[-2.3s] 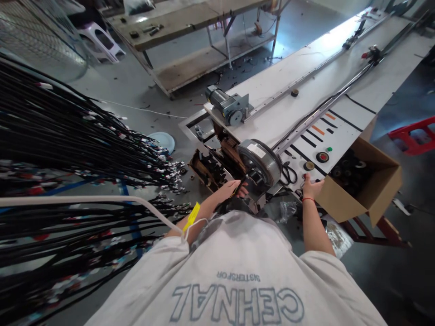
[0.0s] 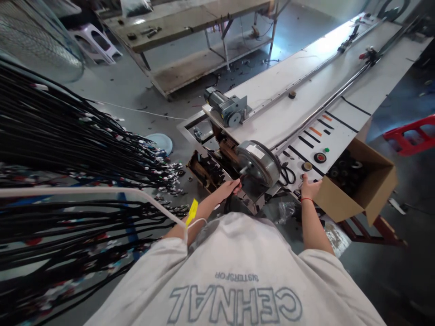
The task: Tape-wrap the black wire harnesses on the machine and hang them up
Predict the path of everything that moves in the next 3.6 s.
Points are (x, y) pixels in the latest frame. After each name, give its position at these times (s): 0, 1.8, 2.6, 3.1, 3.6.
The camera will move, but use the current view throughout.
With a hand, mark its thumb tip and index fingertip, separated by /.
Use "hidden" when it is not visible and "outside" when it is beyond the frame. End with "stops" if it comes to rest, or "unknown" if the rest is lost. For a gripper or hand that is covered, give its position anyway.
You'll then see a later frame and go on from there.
black-handled scissors: (286, 172) (286, 172) (288, 178) (249, 197) (290, 173)
left hand: (243, 180)/(240, 190) (239, 174)/(243, 180) (238, 165)/(234, 163) (233, 163)/(230, 161) (231, 168)/(231, 166)
right hand: (304, 174)/(320, 179) (272, 142)/(273, 147) (284, 189)/(286, 189) (245, 184)/(246, 205) (290, 177)/(292, 176)

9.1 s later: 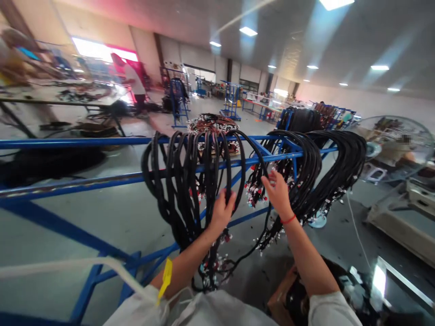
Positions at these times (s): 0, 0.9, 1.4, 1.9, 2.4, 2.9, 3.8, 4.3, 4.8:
black wire harness: (262, 163) (260, 204) (264, 227) (326, 311) outside outside outside (352, 318) outside
right hand: (267, 177)/(272, 170) (253, 204)/(253, 210) unknown

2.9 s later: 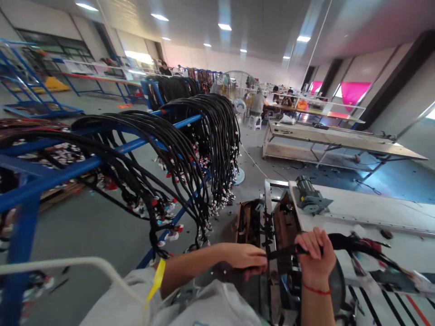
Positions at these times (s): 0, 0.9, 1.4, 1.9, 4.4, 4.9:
black wire harness: (272, 255) (297, 278) (246, 249) (286, 251) hidden hidden
sliding clamp carriage with dark metal arm: (398, 282) (398, 282) (398, 282) (398, 282) outside (375, 275)
left hand: (273, 270)/(262, 277) (311, 297)/(302, 292) (252, 253)/(240, 257) (294, 251)/(286, 256) unknown
right hand: (318, 229)/(317, 244) (348, 260)/(345, 275) (298, 260)/(295, 266) (306, 264)/(307, 263) (409, 259)/(395, 265) (386, 259)/(389, 273)

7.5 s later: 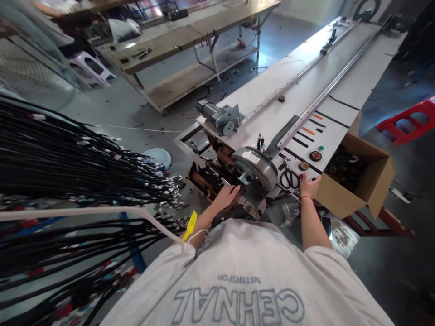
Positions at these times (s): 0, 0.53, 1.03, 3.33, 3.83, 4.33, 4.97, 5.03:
black wire harness: (233, 192) (233, 193) (220, 205) (233, 202) (233, 202) (228, 203) stops
left hand: (240, 187)/(235, 196) (238, 188)/(235, 197) (224, 203)/(222, 210) unknown

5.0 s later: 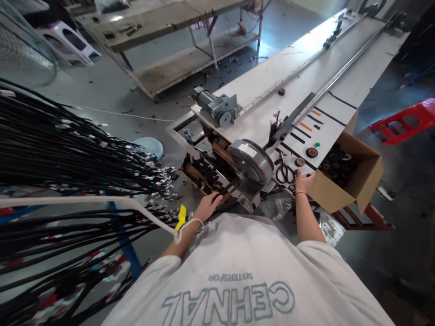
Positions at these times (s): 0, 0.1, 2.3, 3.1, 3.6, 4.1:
black wire harness: (219, 197) (220, 195) (226, 189) (234, 179) (228, 195) (229, 189)
left hand: (223, 196)/(221, 202) (225, 195)/(223, 201) (229, 186)/(230, 191) (238, 175)/(237, 182) (234, 195)/(229, 201) (231, 191)/(228, 198)

